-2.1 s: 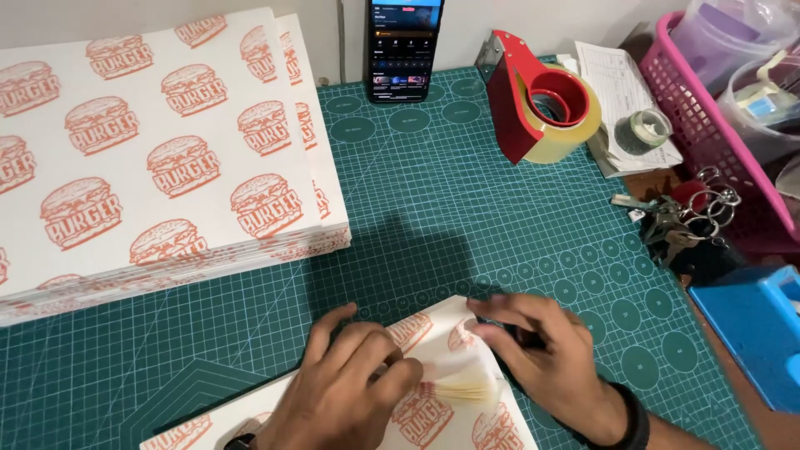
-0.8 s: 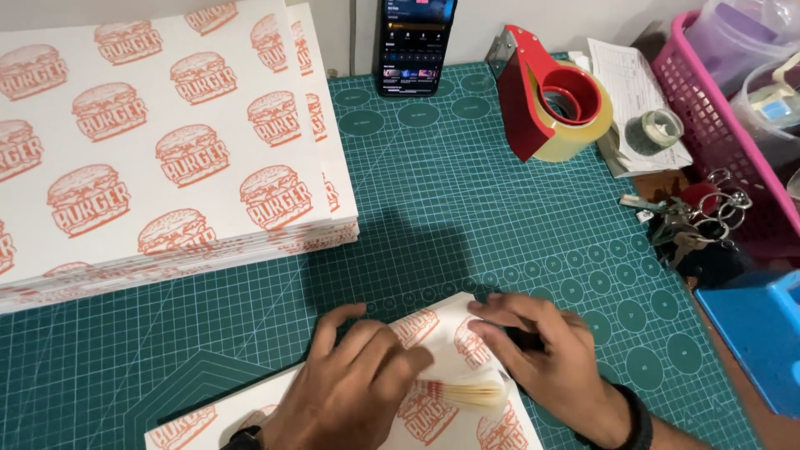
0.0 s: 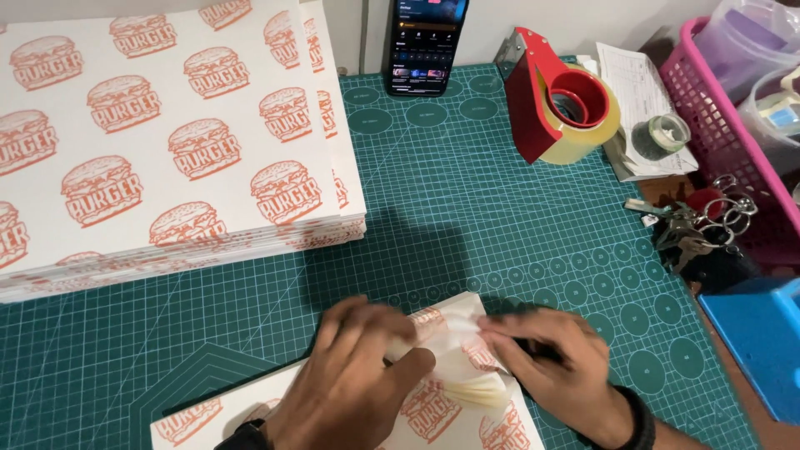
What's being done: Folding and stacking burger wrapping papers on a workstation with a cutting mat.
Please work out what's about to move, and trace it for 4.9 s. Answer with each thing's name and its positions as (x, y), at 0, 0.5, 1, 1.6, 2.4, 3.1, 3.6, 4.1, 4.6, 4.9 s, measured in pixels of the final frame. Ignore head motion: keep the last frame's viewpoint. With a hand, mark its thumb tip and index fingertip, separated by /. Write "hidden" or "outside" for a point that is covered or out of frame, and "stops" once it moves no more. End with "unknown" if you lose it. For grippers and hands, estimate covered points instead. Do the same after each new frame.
thin batch of burger-print papers: (406, 410) (406, 410) (406, 413) (405, 413) (398, 426) stops
left hand: (407, 368)/(423, 357) (402, 363)/(419, 368) (423, 359)/(416, 370) (410, 360)/(420, 364) (404, 353)/(418, 369) (403, 363)/(427, 358) (401, 363)/(423, 367) (403, 360)/(418, 370) (395, 363)/(408, 378) (405, 363)/(419, 361)
right hand: (481, 345)/(502, 328) (484, 337)/(498, 313) (481, 335)/(494, 312) (483, 352)/(510, 325) (511, 344)/(525, 323) (479, 334)/(494, 310) (480, 333)/(501, 294) (498, 334)/(522, 299) (481, 336)/(496, 301) (496, 357)/(508, 340)

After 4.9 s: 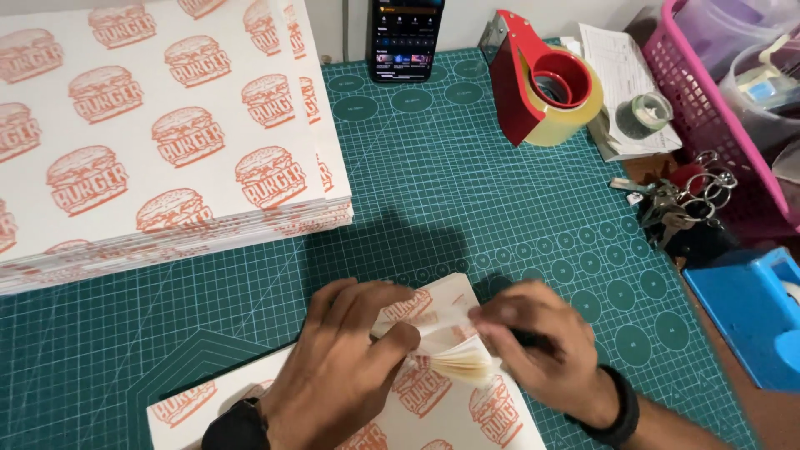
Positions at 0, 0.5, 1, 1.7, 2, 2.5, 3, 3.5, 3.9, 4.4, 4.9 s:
thin batch of burger-print papers: (390, 406) (373, 423) (363, 436) outside outside outside (67, 371) stops
left hand: (394, 341)/(407, 339) (405, 357)/(419, 320) (404, 365)/(424, 380) (347, 434)/(375, 410) outside outside outside (399, 298)/(385, 332) (414, 288)/(407, 291) (417, 319)/(408, 306) (429, 335)/(410, 300)
right hand: (482, 331)/(493, 314) (481, 389)/(537, 372) (475, 384)/(468, 347) (518, 361)/(525, 305) (507, 335)/(498, 303) (496, 316)/(499, 293) (493, 328)/(493, 310) (483, 338)/(484, 317) (480, 324)/(474, 303) (462, 315)/(467, 286) (468, 318)/(478, 298)

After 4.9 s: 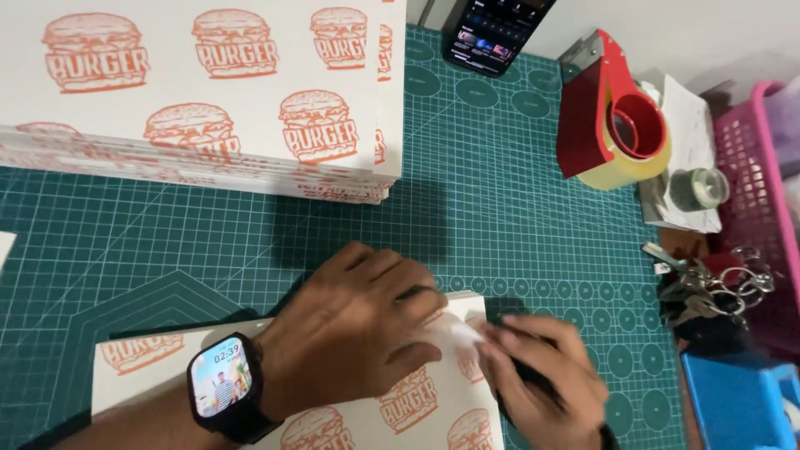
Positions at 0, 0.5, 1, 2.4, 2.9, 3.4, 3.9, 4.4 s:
stack of burger-print papers: (331, 415) (336, 408) (341, 403) (347, 403) (350, 402) (350, 400) stops
left hand: (438, 354)/(430, 311) (421, 346)/(415, 337) (427, 337)/(430, 350) (421, 332)/(430, 353) (427, 340)/(434, 352) (428, 336)/(438, 356) (434, 339)/(438, 361) (436, 343)/(436, 348)
right hand: (479, 346)/(500, 330) (471, 344)/(503, 313) (478, 333)/(495, 312) (501, 354)/(535, 352) (500, 360)/(534, 355) (491, 344)/(512, 332) (487, 342)/(492, 324) (486, 336)/(497, 316)

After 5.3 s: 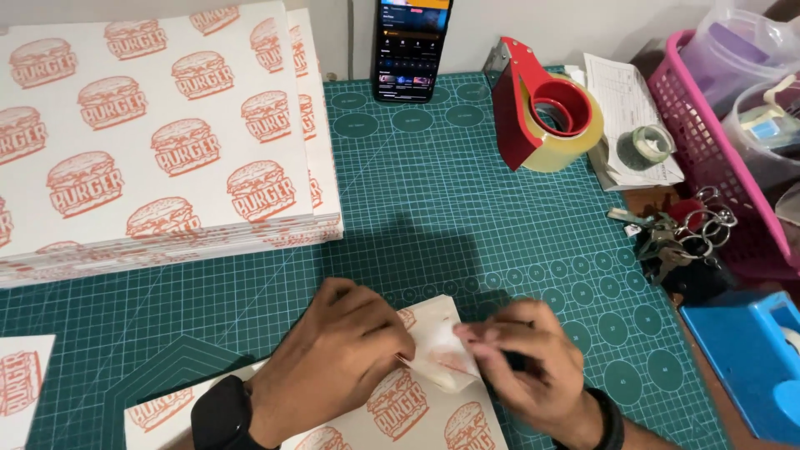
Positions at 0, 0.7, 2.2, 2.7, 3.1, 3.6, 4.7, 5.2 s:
stack of burger-print papers: (356, 419) (351, 421) (352, 423) (353, 423) (354, 421) (357, 420) (402, 425) (416, 418)
left hand: (403, 348)/(400, 357) (401, 346)/(415, 339) (393, 347)/(398, 351) (389, 344)/(397, 358) (389, 345)/(397, 359) (395, 340)/(392, 360) (402, 351)/(401, 344) (404, 341)/(400, 355)
right hand: (475, 351)/(487, 339) (450, 337)/(466, 310) (459, 336)/(472, 311) (457, 335)/(471, 313) (465, 346)/(482, 331) (473, 337)/(486, 321) (459, 330)/(468, 312) (477, 328)/(474, 309)

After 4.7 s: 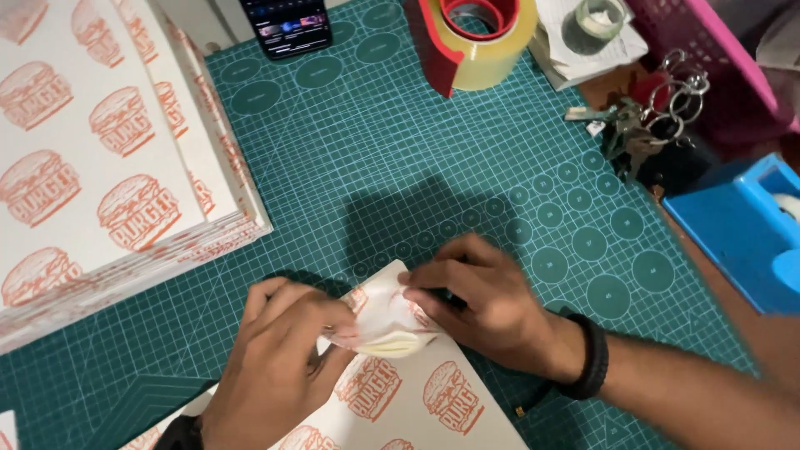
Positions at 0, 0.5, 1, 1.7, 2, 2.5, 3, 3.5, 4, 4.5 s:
stack of burger-print papers: (362, 413) (374, 403) (338, 407) (338, 400) (337, 400) (332, 396) (322, 404) (321, 411) stops
left hand: (354, 335)/(347, 330) (352, 324)/(349, 340) (352, 329)/(350, 342) (360, 337)/(363, 323) (358, 330)/(350, 326) (358, 331)/(355, 329) (359, 334)/(355, 334) (352, 329)/(353, 335) (352, 329)/(352, 333) (351, 329)/(348, 330)
right hand: (410, 297)/(413, 275) (423, 291)/(416, 272) (429, 294)/(417, 279) (411, 296)/(404, 278) (405, 308)/(410, 290) (409, 298)/(411, 283) stops

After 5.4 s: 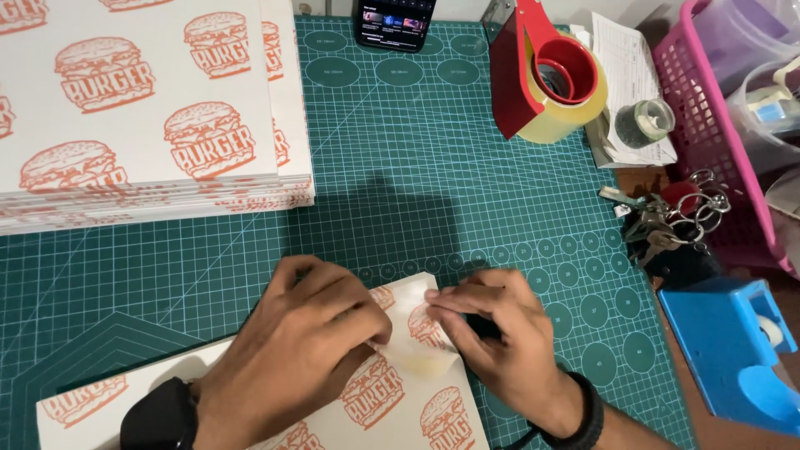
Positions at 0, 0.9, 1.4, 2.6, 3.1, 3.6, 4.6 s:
right hand: (435, 314)/(445, 294) (464, 326)/(469, 311) (442, 321)/(457, 306) (440, 323)/(461, 312) (434, 316)/(447, 294) (443, 314)/(457, 289) (444, 328)/(466, 319)

